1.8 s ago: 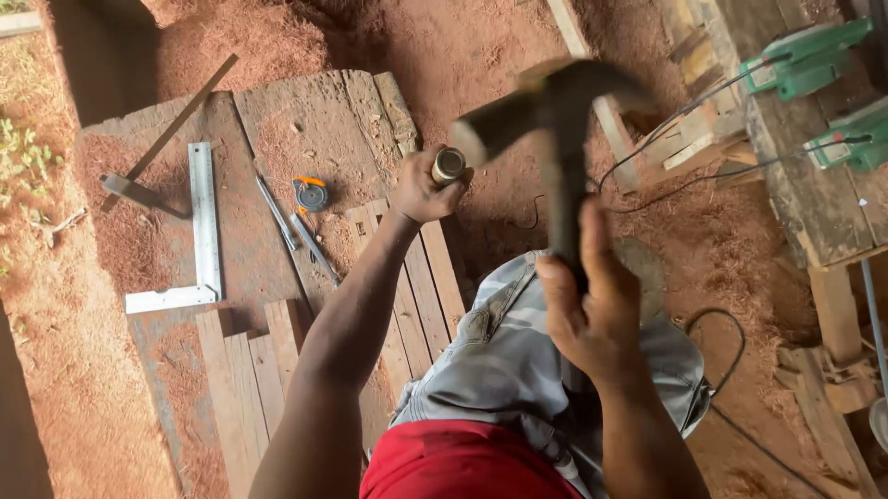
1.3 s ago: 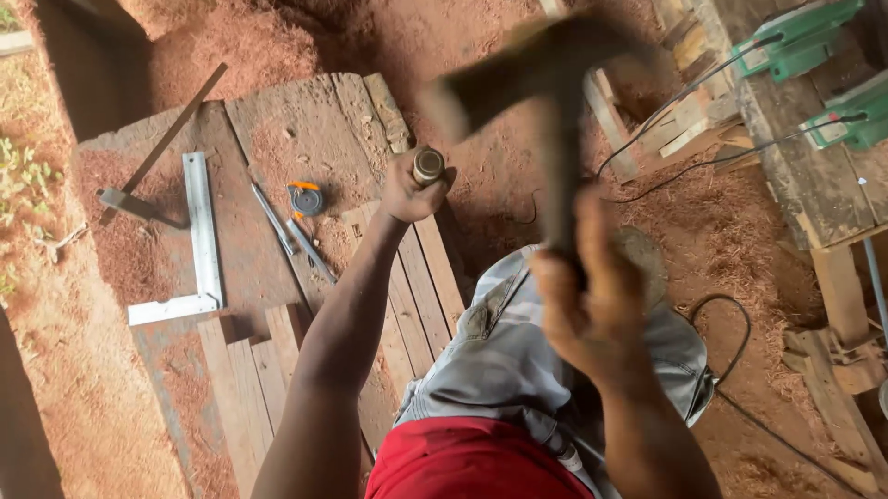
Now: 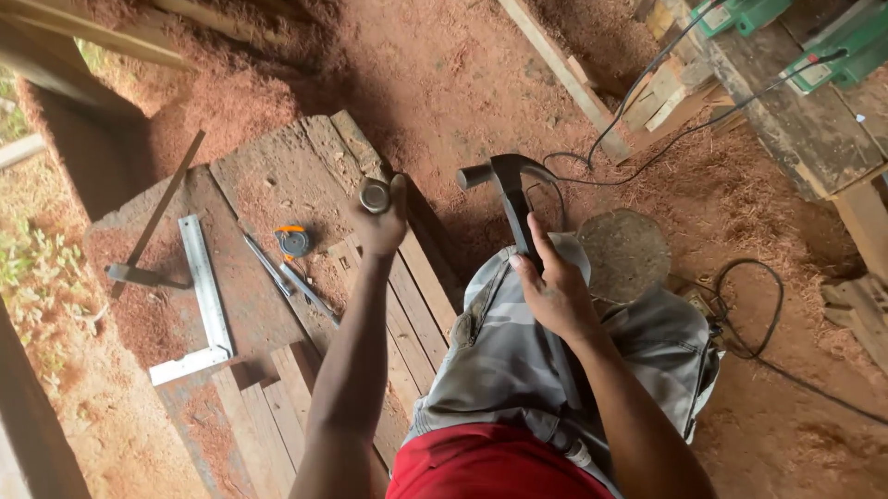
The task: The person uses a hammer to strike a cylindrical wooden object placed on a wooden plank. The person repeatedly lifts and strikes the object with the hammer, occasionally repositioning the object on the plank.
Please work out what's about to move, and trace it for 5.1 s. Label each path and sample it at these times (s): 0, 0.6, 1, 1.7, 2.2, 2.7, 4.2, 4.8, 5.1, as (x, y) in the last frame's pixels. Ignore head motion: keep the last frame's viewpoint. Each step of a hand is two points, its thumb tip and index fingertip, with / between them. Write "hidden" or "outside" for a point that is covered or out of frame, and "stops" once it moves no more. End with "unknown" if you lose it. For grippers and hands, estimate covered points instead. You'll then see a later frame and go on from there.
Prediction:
claw hammer: (526, 243) (522, 245) (522, 249) (523, 245) (456, 254) (436, 243) (543, 245) (543, 245) (551, 245)
wide chisel with metal handle: (376, 202) (371, 173) (388, 181) (397, 191) (396, 220) (383, 216) (311, 217) (347, 201) (369, 195)
left hand: (400, 178)/(394, 199) (401, 160)/(395, 171) (416, 167)/(408, 177) (416, 182)/(412, 188) (409, 195)/(411, 186) (410, 199)/(409, 193) (339, 197)/(297, 179) (365, 191)/(350, 183) (400, 193)/(369, 186)
right hand: (515, 262)/(533, 216) (512, 266)/(530, 220) (511, 268)/(530, 222) (513, 270)/(533, 221) (462, 279)/(464, 221) (446, 285)/(444, 227) (531, 256)/(553, 215) stops

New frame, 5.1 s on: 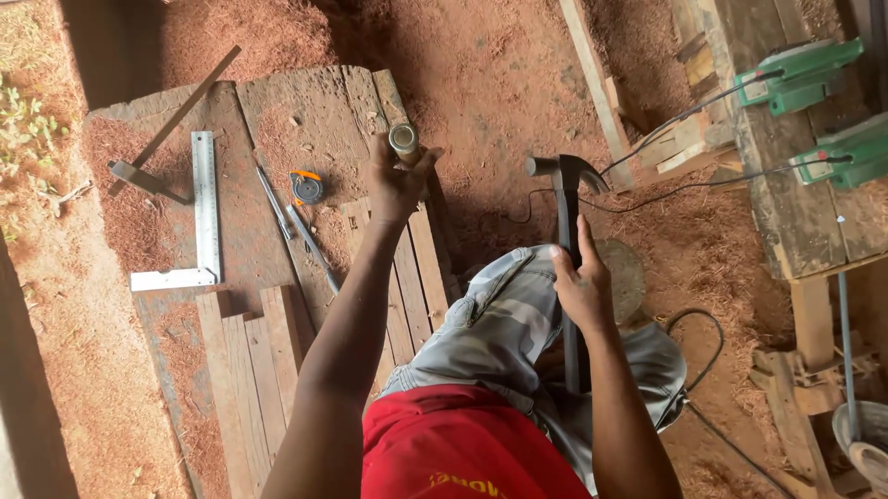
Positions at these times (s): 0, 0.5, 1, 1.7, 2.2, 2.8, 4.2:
wide chisel with metal handle: (405, 147) (374, 178) (377, 190) (373, 197) (379, 193) (379, 201) (394, 174)
left hand: (437, 153)/(407, 137) (393, 168)/(380, 150) (392, 170)/(380, 179) (393, 177)/(385, 186) (402, 169)/(393, 180) (403, 178)/(394, 189) (421, 156)/(408, 171)

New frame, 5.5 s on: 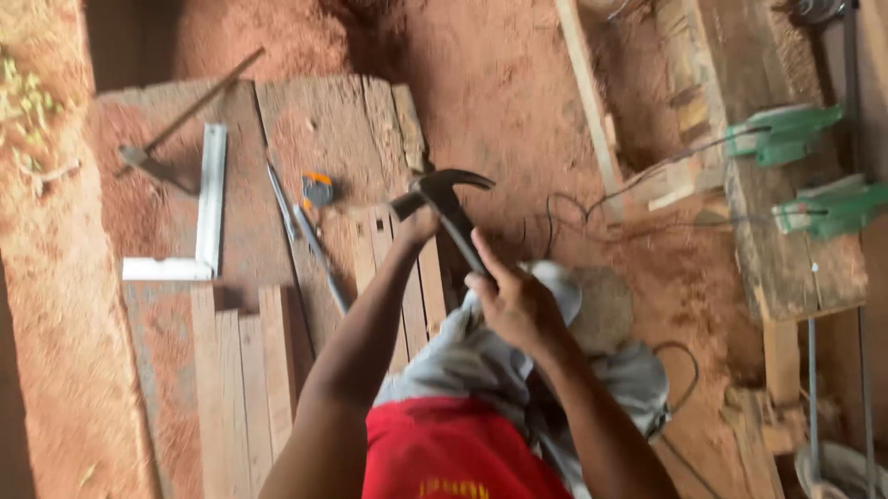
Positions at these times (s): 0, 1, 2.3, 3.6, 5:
claw hammer: (468, 247) (557, 230) (568, 246) (555, 243) (488, 212)
wide chisel with metal handle: hidden (417, 169) (300, 279) stops
narrow chisel with dark handle: (320, 258) (320, 258) (333, 254) (385, 154) hidden
left hand: (436, 177)/(438, 174) (436, 138)/(428, 156) (333, 286)/(355, 263) (409, 133)/(400, 151) (448, 145)/(446, 151)
right hand: (473, 260)/(480, 209) (542, 249)/(570, 213) (551, 258)/(578, 220) (541, 257)/(570, 219) (480, 226)/(494, 175)

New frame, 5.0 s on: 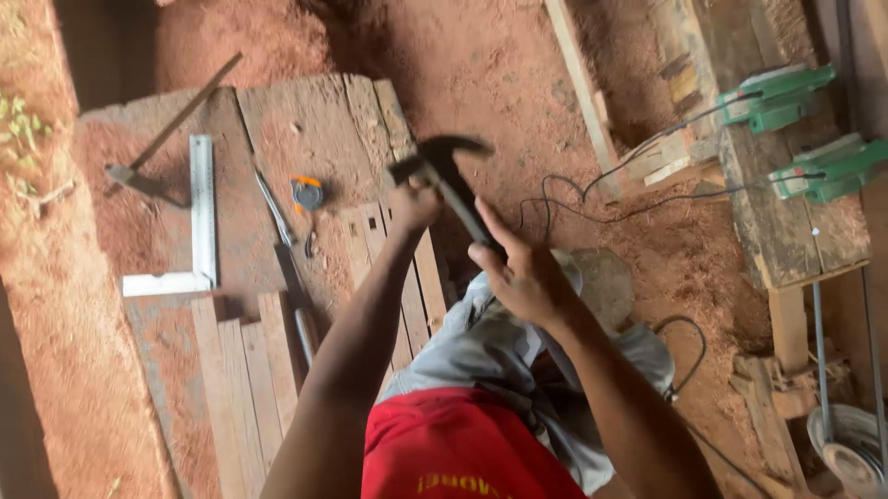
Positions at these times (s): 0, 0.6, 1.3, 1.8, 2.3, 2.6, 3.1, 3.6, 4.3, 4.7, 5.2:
claw hammer: (477, 226) (514, 237) (564, 252) (567, 244) (566, 242) (563, 240) (504, 265) (493, 246) (557, 255) (552, 246) (556, 258)
narrow chisel with dark handle: hidden (412, 171) (433, 272) (356, 164) (386, 161) (395, 177) hidden hidden (391, 132) (388, 118) (372, 137)
left hand: (442, 160)/(440, 166) (436, 155)/(421, 166) (441, 290)/(452, 277) (381, 132)/(364, 143) (403, 140)/(395, 144) (414, 154)/(409, 166) (465, 193)/(450, 193) (456, 214)/(449, 208) (397, 104)/(394, 116) (397, 112)/(400, 116) (378, 151)/(381, 153)
right hand: (472, 240)/(479, 190) (516, 262)/(523, 216) (556, 258)/(578, 223) (557, 251)/(581, 218) (555, 252)/(581, 218) (553, 258)/(580, 221) (507, 302)/(523, 276) (494, 277)/(503, 234) (547, 270)/(571, 234) stops

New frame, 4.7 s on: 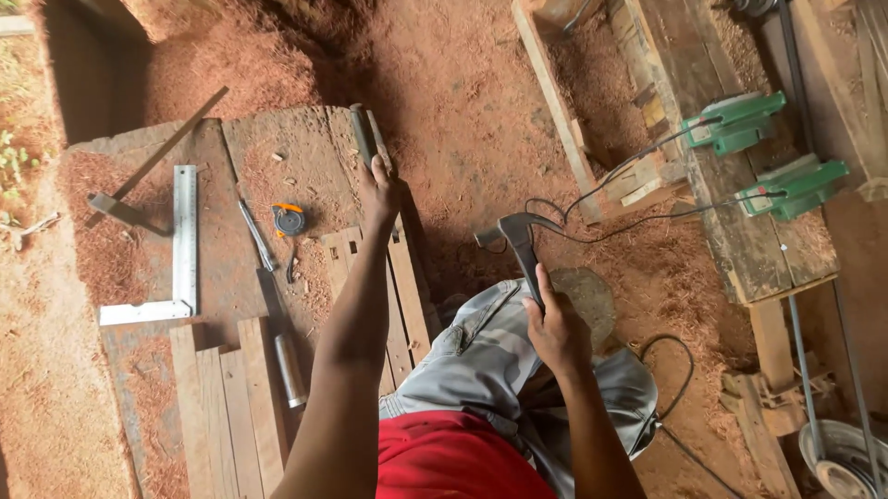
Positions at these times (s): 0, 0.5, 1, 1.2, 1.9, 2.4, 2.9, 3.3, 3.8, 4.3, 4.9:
narrow chisel with dark handle: (372, 164) (355, 183) (379, 191) (392, 214) (414, 212) (346, 204) (371, 205) (352, 225) (405, 195) (372, 219) (371, 222)
left hand: (380, 158)/(384, 161) (360, 196)/(364, 197) (397, 178)/(388, 181) (408, 194)/(401, 210) (430, 192)/(421, 208) (355, 174)/(354, 187) (390, 186)/(386, 197) (362, 203)/(362, 215) (433, 188)/(427, 196) (391, 196)/(392, 209) (388, 200)/(390, 212)

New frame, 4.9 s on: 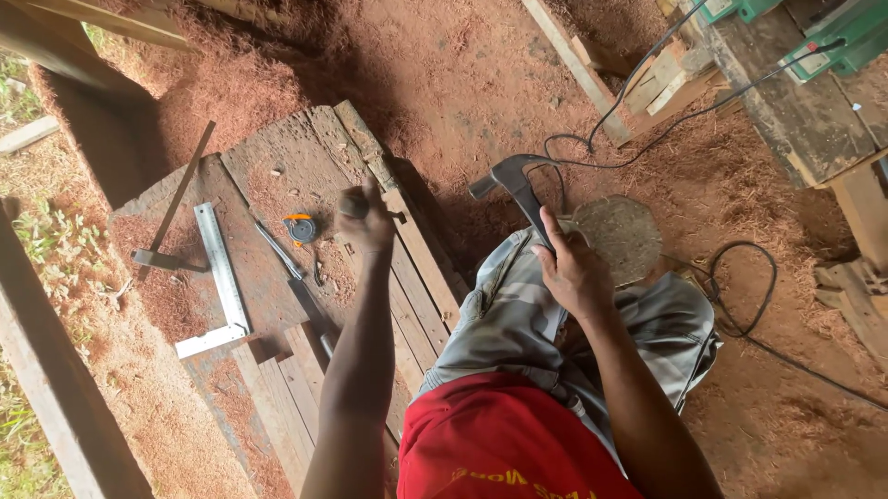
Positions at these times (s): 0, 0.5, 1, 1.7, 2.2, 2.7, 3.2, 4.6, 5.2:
wide chisel with metal handle: (314, 319) (314, 319) (314, 319) (314, 319) (314, 319) (314, 319) (314, 319) (391, 166) (399, 174)
narrow chisel with dark handle: (361, 207) (340, 223) (361, 202) (330, 217) (328, 233) (300, 266) stops
left hand: (368, 181)/(375, 193) (319, 205)/(337, 222) (373, 177)/(374, 191) (324, 192)/(327, 207) (298, 203)/(309, 217) (328, 278)/(336, 271) (309, 316)/(324, 303) (430, 163)/(421, 155) (426, 174)/(423, 168)

